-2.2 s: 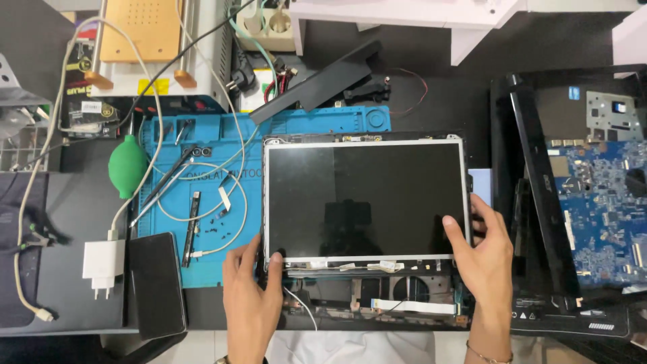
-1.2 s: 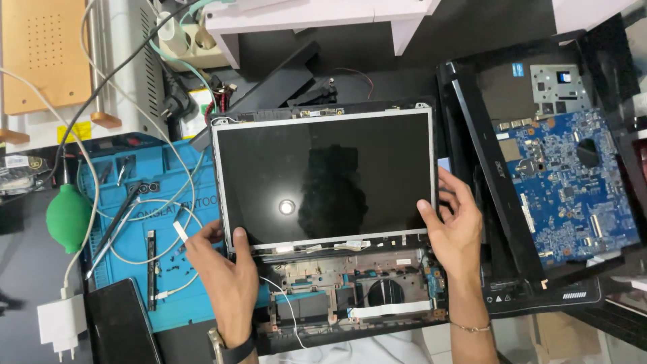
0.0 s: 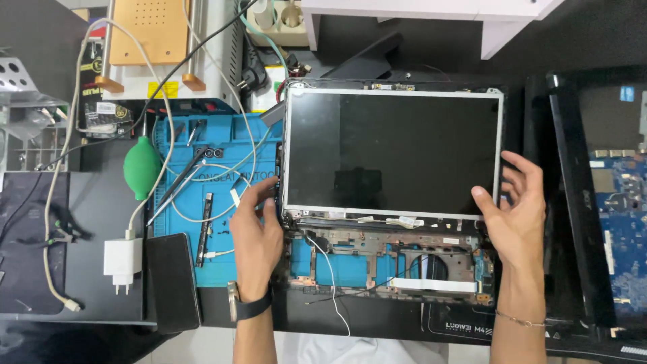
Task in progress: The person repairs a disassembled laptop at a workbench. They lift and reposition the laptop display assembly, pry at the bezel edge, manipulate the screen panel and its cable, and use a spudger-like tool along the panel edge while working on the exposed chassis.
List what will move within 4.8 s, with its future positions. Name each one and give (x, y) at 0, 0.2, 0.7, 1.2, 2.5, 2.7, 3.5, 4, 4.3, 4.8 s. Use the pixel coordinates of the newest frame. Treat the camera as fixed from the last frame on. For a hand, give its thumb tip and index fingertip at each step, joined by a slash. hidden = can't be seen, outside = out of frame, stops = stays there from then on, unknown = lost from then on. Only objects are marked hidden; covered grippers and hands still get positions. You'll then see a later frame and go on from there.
black display cable: (308, 221) (308, 221) (299, 228) (294, 226) (330, 250) (322, 251) (306, 228) (298, 220) stops
left hand: (269, 200)/(272, 179) (279, 224)/(284, 205) (290, 250)/(289, 236) (272, 227)/(275, 225) (319, 269)/(319, 275) (305, 270)/(307, 270) (305, 241)/(298, 232) (302, 226)/(295, 221) (301, 224)/(293, 221) (302, 223)/(290, 230)
right hand: (473, 193)/(505, 155) (476, 195)/(506, 161) (347, 238)/(347, 218) (341, 234)/(343, 223) (343, 236)/(340, 224) (342, 237)/(337, 223) (345, 237)/(342, 228) (346, 238)/(334, 224) (362, 244)/(330, 225) (359, 244)/(322, 222)

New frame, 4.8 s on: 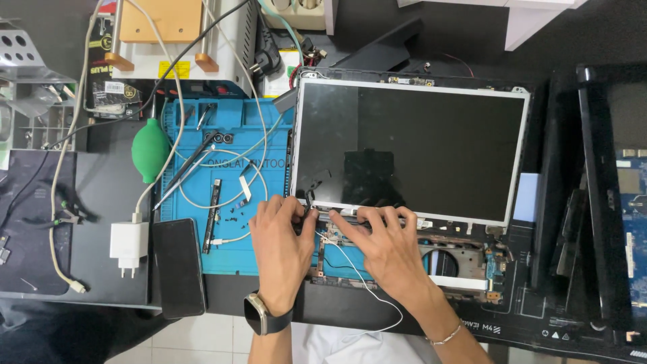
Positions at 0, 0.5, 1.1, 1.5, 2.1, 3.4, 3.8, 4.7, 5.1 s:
black display cable: (310, 205) (309, 204) (319, 204) (322, 206) (322, 209) (300, 208) (298, 214) (304, 214) (305, 219)
left hand: (315, 213)/(302, 220) (314, 215)/(304, 217) (304, 221)/(310, 208) (303, 223)/(316, 209) (303, 231)/(318, 209) (295, 212)/(291, 208) (289, 221)/(291, 212) (299, 235)/(303, 222) (299, 242)/(303, 225)
right hand: (372, 237)/(335, 213) (358, 244)/(332, 215) (357, 244)/(330, 215) (355, 242)/(330, 215) (356, 246)/(333, 218) (359, 244)/(325, 213) (361, 250)/(325, 211) (352, 248)/(316, 210) (348, 247)/(316, 211)

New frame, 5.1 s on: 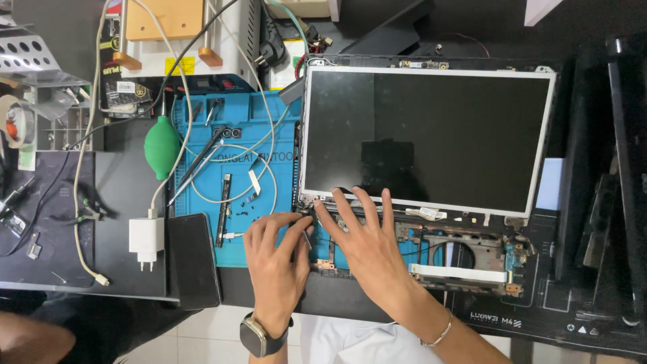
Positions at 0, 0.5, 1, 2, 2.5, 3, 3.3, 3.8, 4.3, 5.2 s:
black display cable: (309, 212) (306, 211) (302, 211) (306, 219) (309, 221) (313, 223) (313, 222) (312, 226) (317, 220) (326, 216)
left hand: (304, 236)/(307, 218) (306, 233)/(307, 214) (297, 219)/(291, 214) (308, 246)/(308, 224) (318, 238)/(316, 225) (322, 246)/(321, 230) (320, 241)/(318, 229) (321, 254)/(317, 237) (317, 255)/(320, 232) (469, 247)/(477, 220)
right hand: (356, 240)/(321, 204) (350, 233)/(315, 200) (353, 225)/(316, 198) (353, 225)/(315, 200) (349, 224)/(310, 198) (350, 225)/(311, 199) (355, 224)/(312, 200) (331, 239)/(338, 230) (344, 245)/(343, 231) (530, 241)/(550, 218)

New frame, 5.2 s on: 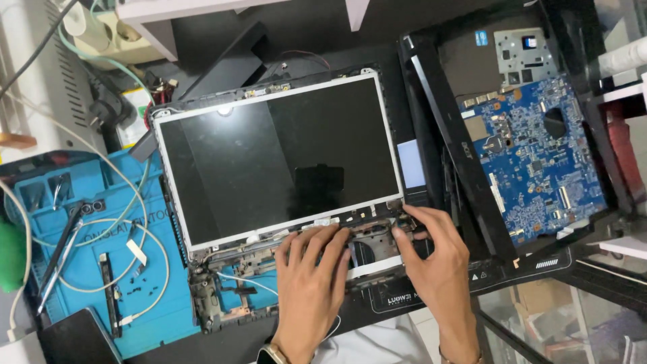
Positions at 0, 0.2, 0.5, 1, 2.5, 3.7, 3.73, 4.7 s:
laptop display assembly: (280, 164) (280, 164) (280, 164) (280, 164) (280, 164) (288, 166) (287, 165) (280, 177)
left hand: (345, 257)/(344, 230) (341, 254)/(344, 232) (342, 253)/(343, 236) (343, 251)/(342, 242) (124, 322)/(122, 318) (197, 285)/(192, 267) (198, 285)/(193, 266) (172, 292)/(173, 278)
right hand: (398, 229)/(407, 204) (398, 234)/(407, 207) (404, 228)/(412, 207) (410, 230)/(413, 211) (404, 229)/(417, 219) (411, 236)/(406, 210) (412, 235)/(406, 209) (412, 238)/(411, 223)

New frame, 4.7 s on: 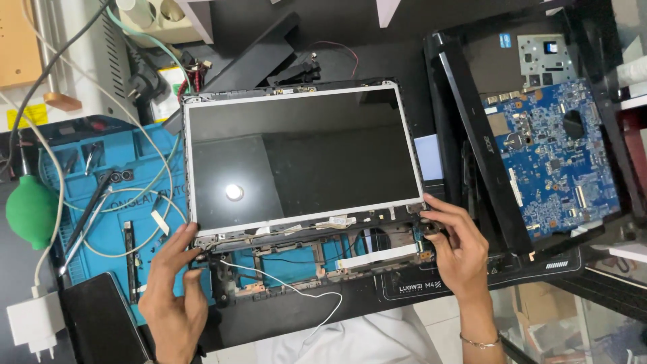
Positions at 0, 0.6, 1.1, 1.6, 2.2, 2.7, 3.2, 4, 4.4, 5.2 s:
laptop display assembly: (302, 160) (303, 157) (303, 160) (304, 170) (303, 166) (301, 160) (301, 150) (299, 145) (297, 142) (284, 150)
left hand: (193, 263)/(195, 249) (198, 263)/(198, 249) (195, 264)/(188, 246) (172, 276)/(171, 262) (172, 275)/(173, 266) (183, 275)/(185, 264) (203, 263)/(199, 258) (222, 264)/(215, 253) (214, 262)/(213, 249) (233, 258)/(218, 239)
right hand: (425, 227)/(426, 212) (422, 229)/(424, 211) (430, 229)/(430, 216) (451, 225)/(449, 213) (450, 220)/(445, 210) (445, 221)/(442, 211) (427, 212)/(434, 192) (328, 205)/(304, 189) (313, 179)/(308, 166) (318, 89)/(324, 43)

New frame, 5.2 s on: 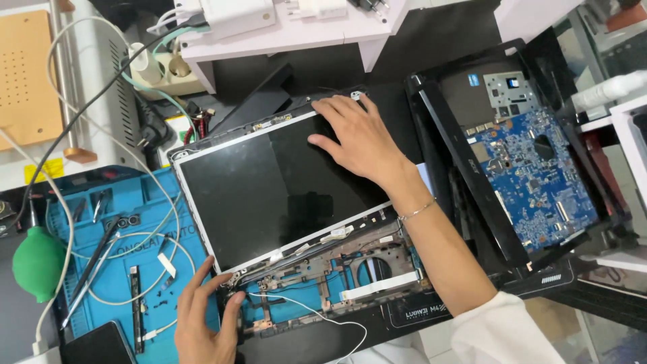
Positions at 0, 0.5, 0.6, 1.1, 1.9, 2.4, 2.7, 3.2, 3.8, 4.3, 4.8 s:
laptop display assembly: (288, 189) (298, 188) (300, 186) stops
left hand: (243, 294)/(228, 276) (245, 293)/(234, 278) (245, 291)/(235, 277) (243, 294)/(232, 277) (242, 295)/(233, 280) (239, 297)/(235, 287) (236, 302)/(233, 287) (234, 294)/(228, 281) (230, 292)/(221, 283) (229, 291)/(220, 279) (219, 298)/(211, 282)
right hand: (317, 136)/(321, 99) (304, 126)/(320, 114) (302, 133)/(314, 115) (298, 133)/(320, 121) (323, 118)/(331, 119) (398, 225)/(406, 195) (408, 228)/(417, 209) (424, 231)/(422, 220) (420, 240)/(417, 229) (401, 247)/(401, 228) (368, 247)/(365, 238)

